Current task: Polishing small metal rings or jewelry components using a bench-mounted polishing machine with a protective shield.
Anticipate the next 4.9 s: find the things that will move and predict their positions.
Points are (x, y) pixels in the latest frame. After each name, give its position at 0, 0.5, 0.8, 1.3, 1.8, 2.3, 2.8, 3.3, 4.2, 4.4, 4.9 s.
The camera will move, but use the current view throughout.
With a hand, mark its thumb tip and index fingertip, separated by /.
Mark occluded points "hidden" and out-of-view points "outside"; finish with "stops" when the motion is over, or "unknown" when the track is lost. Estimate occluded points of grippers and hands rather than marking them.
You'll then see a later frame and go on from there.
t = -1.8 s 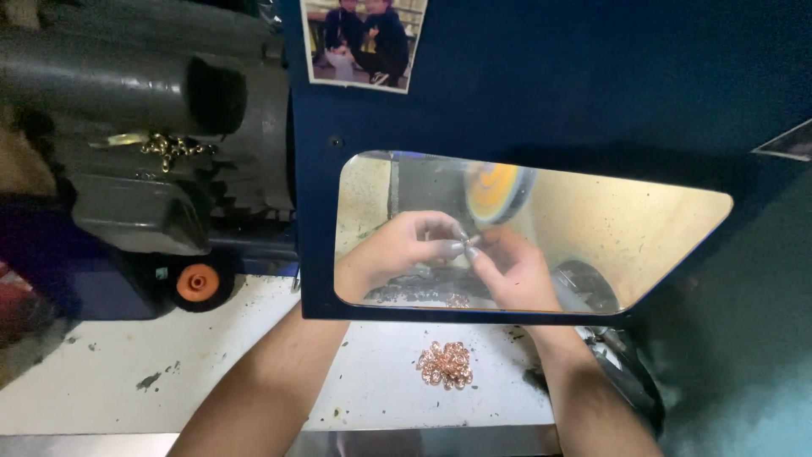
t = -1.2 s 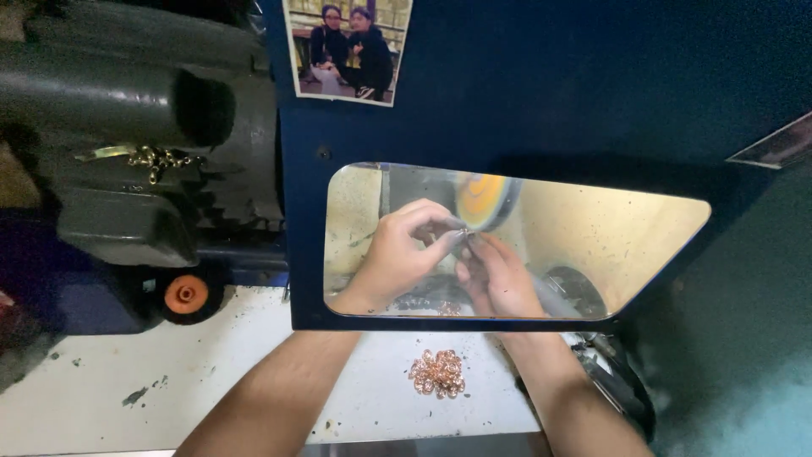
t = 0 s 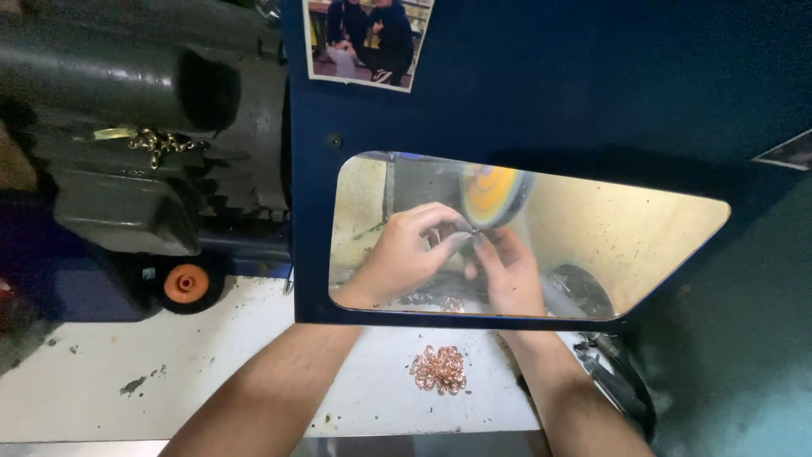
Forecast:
left hand: (462, 236)/(470, 225) (466, 227)/(472, 219) (470, 232)/(475, 223) (469, 241)/(473, 231) (480, 226)/(484, 221) (475, 232)/(479, 220) (469, 240)/(474, 233) (472, 227)/(474, 221) stops
right hand: (475, 238)/(469, 233) (473, 229)/(467, 231) (477, 234)/(473, 238) (479, 236)/(477, 243) (474, 236)/(480, 226) (476, 239)/(474, 233) (477, 241)/(476, 234) (481, 230)/(503, 226) (459, 243)/(468, 235) (468, 237)/(463, 234) (475, 232)/(466, 231)

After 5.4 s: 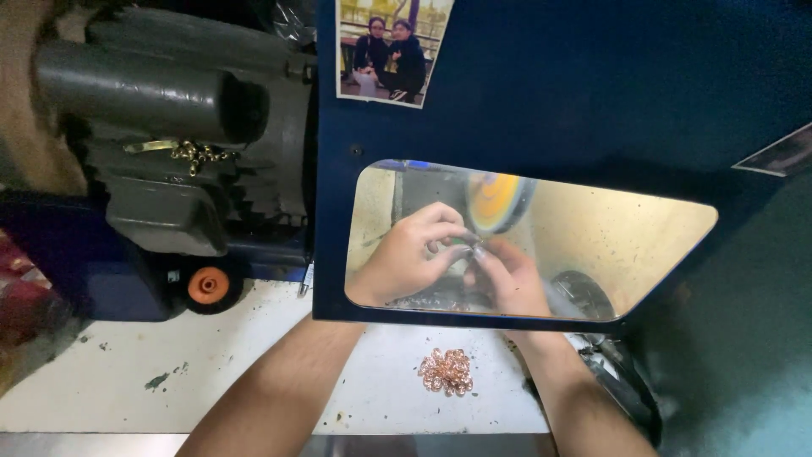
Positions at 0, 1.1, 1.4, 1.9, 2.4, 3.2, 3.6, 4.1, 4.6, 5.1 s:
small copper-colored ring: (473, 246) (470, 251) (478, 237) (484, 239) (489, 238) (475, 241) (475, 249) (479, 240) stops
right hand: (472, 251)/(467, 253) (463, 253)/(462, 249) (480, 241)/(468, 238) (480, 239)/(476, 237) (481, 240)/(486, 248) (475, 246)/(489, 231) (469, 251)/(467, 239) (478, 243)/(471, 243) (482, 237)/(483, 242) (481, 233)/(483, 241)

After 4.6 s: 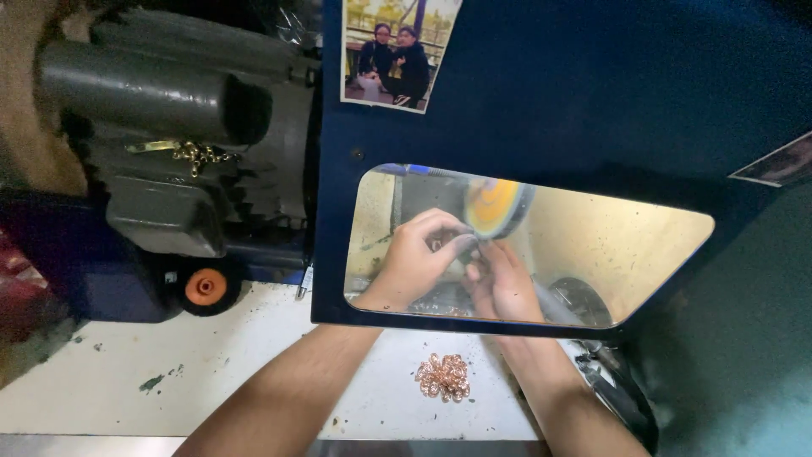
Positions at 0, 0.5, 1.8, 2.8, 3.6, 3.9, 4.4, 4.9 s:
small copper-colored ring: hidden hidden hidden (470, 285) (474, 256) (475, 253) (477, 238) (483, 242)
left hand: (471, 238)/(471, 230) (470, 240)/(473, 232) (462, 239)/(463, 245) (472, 256)/(471, 252) (468, 255)/(480, 247) (466, 251)/(480, 244) (465, 236)/(473, 229) (474, 237)/(478, 233)
right hand: (481, 242)/(482, 247) (480, 238)/(482, 245) (448, 353)/(444, 348) (476, 284)/(468, 277) (470, 260)/(473, 247) (464, 258)/(476, 249) (483, 238)/(476, 240) (481, 244)/(490, 250)

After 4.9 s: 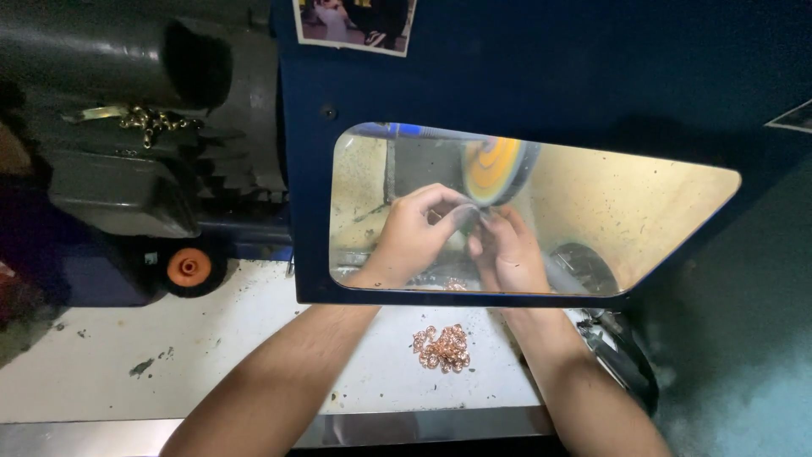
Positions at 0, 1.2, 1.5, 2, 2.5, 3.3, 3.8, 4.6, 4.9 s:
small copper-colored ring: (481, 211) (472, 221) (477, 214) (475, 208) (479, 211) (471, 221) (478, 209) (454, 204) (443, 192)
left hand: (471, 206)/(475, 201) (467, 217)/(472, 211) (466, 214)/(473, 205) (462, 204)/(466, 196) (467, 210)/(472, 201) (465, 224)/(471, 213) (467, 208)/(472, 195) (449, 207)/(457, 192) (439, 201)/(446, 174)
right hand: (479, 213)/(488, 219) (459, 217)/(449, 211) (472, 216)/(469, 212) (475, 204)/(477, 214) (476, 212)/(482, 223) (466, 228)/(463, 229) (475, 207)/(471, 208) (456, 239)/(465, 214) (463, 238)/(471, 205)

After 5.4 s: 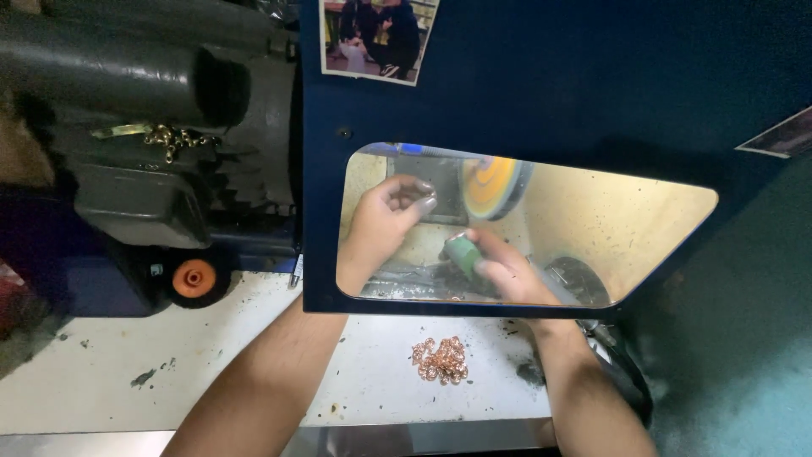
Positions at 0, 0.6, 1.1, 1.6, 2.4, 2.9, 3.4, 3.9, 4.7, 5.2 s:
small copper-colored ring: (430, 196) (435, 196) (439, 199) (470, 229) (476, 219) (476, 227) (475, 220) stops
green polishing compound bar: (466, 258) (474, 235) (474, 239) (458, 251) (458, 251) (458, 251) hidden hidden hidden hidden
left hand: (431, 203)/(430, 185) (432, 205)/(430, 187) (436, 206)/(435, 189) (466, 233)/(467, 220) (472, 222)/(474, 209) (468, 233)/(475, 219) (471, 222)/(473, 210) (472, 227)/(477, 215) stops
right hand: (474, 265)/(460, 239) (461, 240)/(472, 222) (457, 251)/(479, 229) (471, 239)/(470, 229) (474, 219)/(479, 227) (471, 236)/(473, 233) (473, 222)/(468, 225) (473, 219)/(479, 236) (480, 226)/(471, 225) (475, 220)/(472, 223)

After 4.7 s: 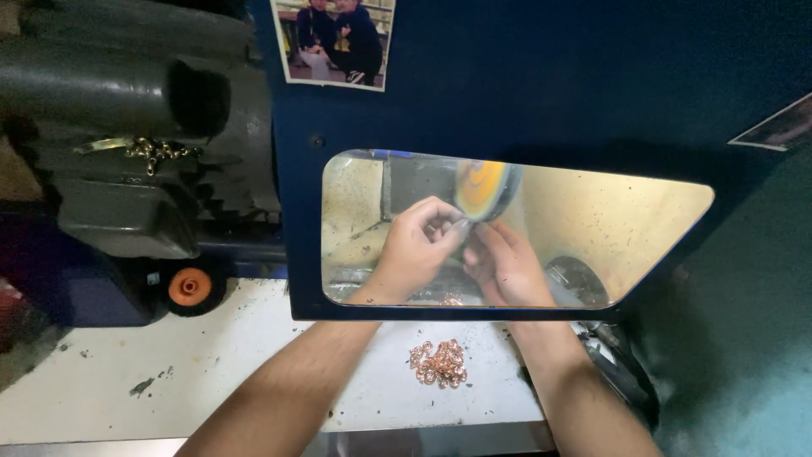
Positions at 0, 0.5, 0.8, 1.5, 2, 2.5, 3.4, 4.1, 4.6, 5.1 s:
left hand: (464, 226)/(466, 221) (463, 225)/(464, 219) (459, 231)/(459, 223) (461, 225)/(463, 219) (459, 233)/(466, 227) (462, 223)/(465, 216) (481, 227)/(484, 221) (463, 222)/(464, 213) (469, 225)/(470, 217) (468, 224)/(471, 216)

